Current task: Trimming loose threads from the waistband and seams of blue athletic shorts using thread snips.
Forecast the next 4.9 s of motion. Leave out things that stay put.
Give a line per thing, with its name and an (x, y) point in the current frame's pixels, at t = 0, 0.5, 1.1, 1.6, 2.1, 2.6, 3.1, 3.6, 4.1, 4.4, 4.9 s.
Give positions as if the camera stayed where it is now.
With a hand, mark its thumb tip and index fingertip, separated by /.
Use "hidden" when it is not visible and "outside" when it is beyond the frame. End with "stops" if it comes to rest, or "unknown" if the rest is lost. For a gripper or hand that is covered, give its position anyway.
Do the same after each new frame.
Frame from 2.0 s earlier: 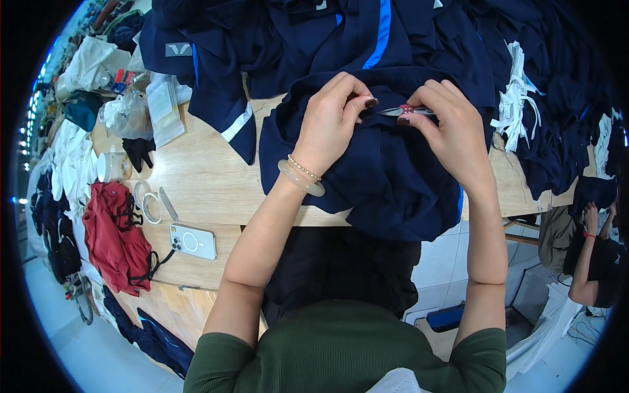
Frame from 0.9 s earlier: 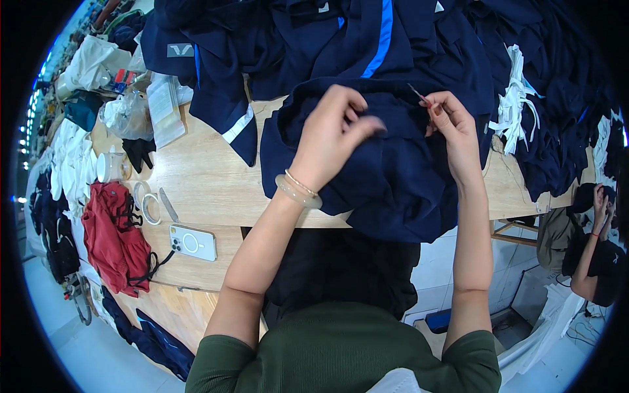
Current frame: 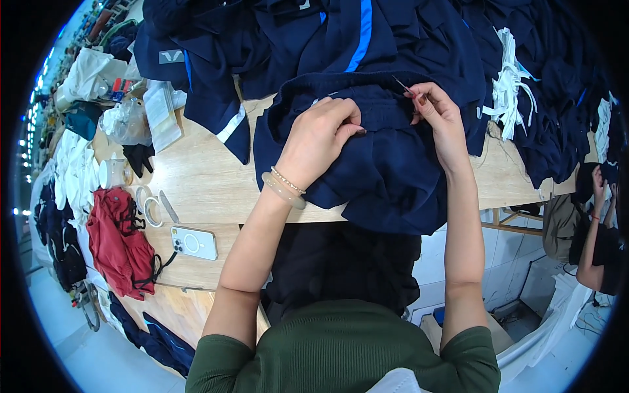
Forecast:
red-handled thread snips: (410, 90) (406, 101) (392, 112) (390, 111) (390, 114) (389, 114) (381, 115) (398, 111) (411, 106) (412, 106) (398, 114)
left hand: (356, 130)/(352, 121) (349, 107)/(355, 104) (347, 104)/(352, 105) (351, 105)/(353, 104) (352, 106)/(354, 105) (352, 106)/(354, 105) (354, 105)/(353, 104) (344, 92)/(347, 98) (346, 127)/(342, 117) (349, 125)/(346, 119) (339, 112)/(343, 109)
right hand: (415, 95)/(407, 94) (409, 108)/(409, 95) (399, 115)/(401, 104) (398, 114)/(401, 103) (397, 116)/(400, 108) (394, 116)/(399, 108) (387, 119)/(392, 111) (402, 117)/(406, 106) (416, 113)/(414, 101) (418, 113)/(416, 101) (406, 117)/(404, 107)

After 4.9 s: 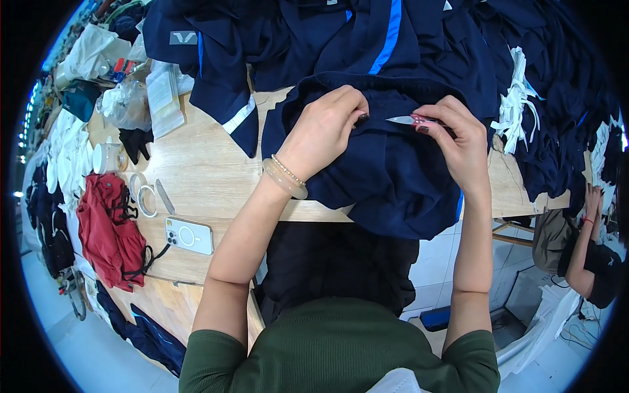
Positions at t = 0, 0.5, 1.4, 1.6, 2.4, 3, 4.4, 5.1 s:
red-handled thread snips: (415, 121) (392, 116) (413, 129) (409, 126) (402, 128) (422, 111) (392, 133) (420, 124)
left hand: (356, 112)/(361, 110) (358, 111)/(360, 107) (357, 131)/(368, 129) (360, 132)/(368, 129) (361, 138)/(366, 135) (360, 138)/(367, 140) (353, 123)/(356, 123) (368, 105)/(366, 104)
right hand: (422, 125)/(421, 114) (396, 121)/(400, 110) (412, 137)/(418, 121) (408, 135)/(415, 121) (400, 137)/(408, 122) (422, 121)/(425, 105) (396, 138)/(401, 127) (419, 132)/(427, 118)

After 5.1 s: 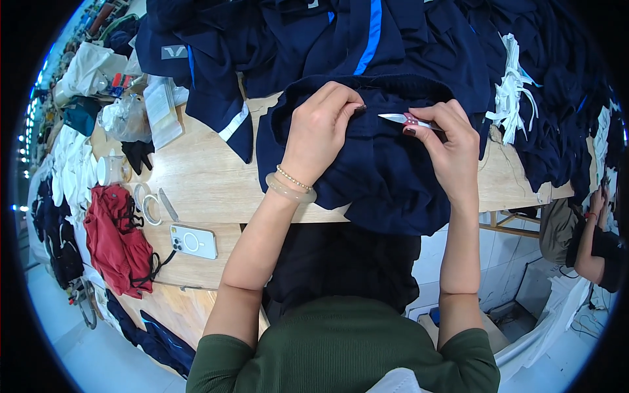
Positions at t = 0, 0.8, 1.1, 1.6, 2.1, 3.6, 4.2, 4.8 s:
red-handled thread snips: (409, 120) (395, 114) (396, 108) (399, 107) (419, 105) (389, 99) (383, 98) (379, 97)
right hand: (409, 128)/(416, 113) (395, 121)/(401, 110) (399, 115)/(406, 103) (401, 117)/(405, 104) (416, 112)/(417, 100) (390, 106)/(396, 94) (383, 106)/(390, 94) (381, 105)/(386, 92)

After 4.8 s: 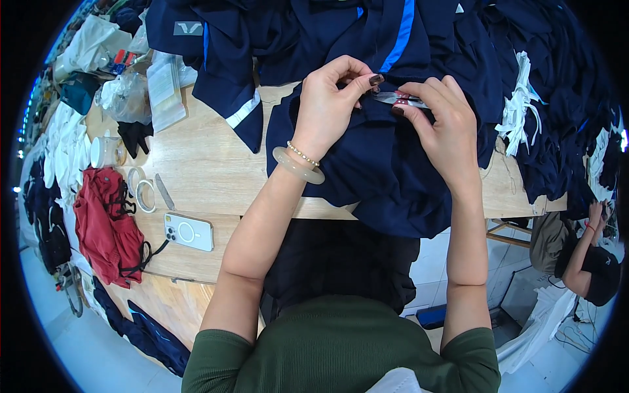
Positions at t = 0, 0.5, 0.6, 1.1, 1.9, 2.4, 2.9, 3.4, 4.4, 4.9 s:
red-handled thread snips: (401, 98) (433, 102) (439, 105) (421, 110) (404, 101) (428, 107) (419, 122) (433, 127) (441, 136) (438, 137)
left hand: (371, 76)/(371, 79) (302, 72)/(305, 55) (331, 85)/(337, 63) (370, 88)/(375, 88) (369, 83)/(373, 86) (370, 100)/(370, 94) (364, 114)/(364, 105) (381, 117)/(372, 99) stops
right hand: (402, 107)/(409, 95) (435, 112)/(439, 100) (439, 113)/(444, 102) (422, 117)/(428, 104) (405, 110)/(410, 95) (428, 115)/(432, 102) (418, 129)/(423, 116) (426, 135)/(433, 120) (433, 143)/(445, 127) (431, 145)/(443, 127)

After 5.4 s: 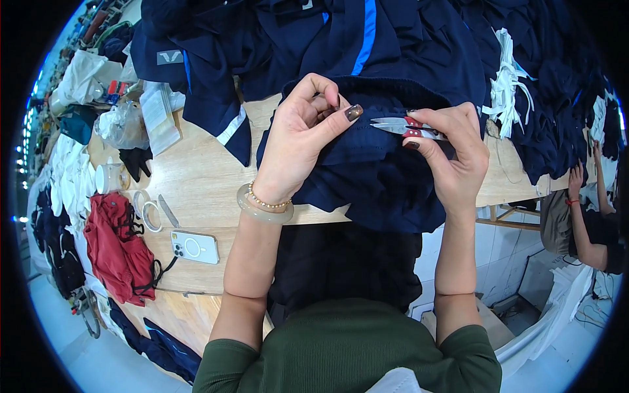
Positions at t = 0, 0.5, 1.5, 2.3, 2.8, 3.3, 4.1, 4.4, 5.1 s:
red-handled thread snips: (409, 129) (424, 121) (448, 98) (470, 132) (503, 120) (479, 121) (483, 111) (447, 128) (415, 143)
left hand: (357, 111)/(337, 104) (354, 112)/(334, 104) (334, 112)/(333, 94) (285, 128)/(278, 117) (222, 126)/(234, 118) (265, 113)/(276, 112) (375, 111)/(367, 112) stops
right hand: (405, 139)/(415, 116) (417, 132)/(427, 112) (427, 83)/(427, 76) (457, 129)/(468, 108) (497, 116)/(489, 107) (463, 119)/(460, 108) (481, 118)/(472, 116) (440, 136)/(450, 130) (414, 153)/(420, 151)

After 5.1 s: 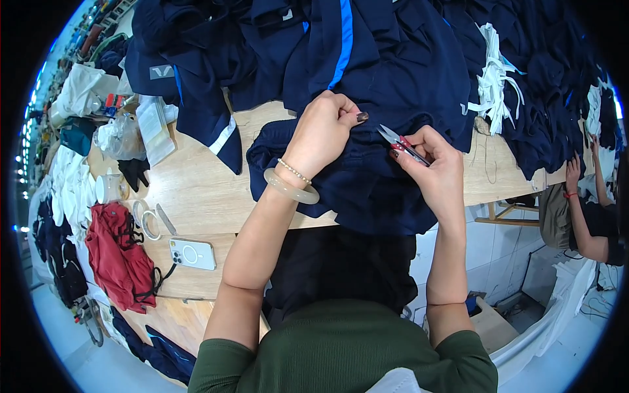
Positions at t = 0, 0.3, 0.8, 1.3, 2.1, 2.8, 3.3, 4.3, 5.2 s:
red-handled thread snips: (401, 144) (399, 144) (391, 140) (385, 140) (397, 143) (393, 143) (392, 133) (397, 139) (393, 138)
left hand: (357, 116)/(350, 116) (356, 113)/(348, 115) (355, 113)/(349, 114) (359, 113)/(352, 115) (353, 103)/(351, 108) (348, 99)/(346, 104) (357, 117)/(361, 107) (365, 121)/(363, 118) (361, 120)/(361, 116)
right hand: (401, 154)/(406, 152) (397, 151)/(406, 151) (389, 148)/(402, 147) (383, 146)/(397, 144) (396, 151)/(408, 150) (392, 148)/(402, 143) (389, 139)/(397, 135) (397, 144)/(407, 144) (393, 145)/(406, 144)

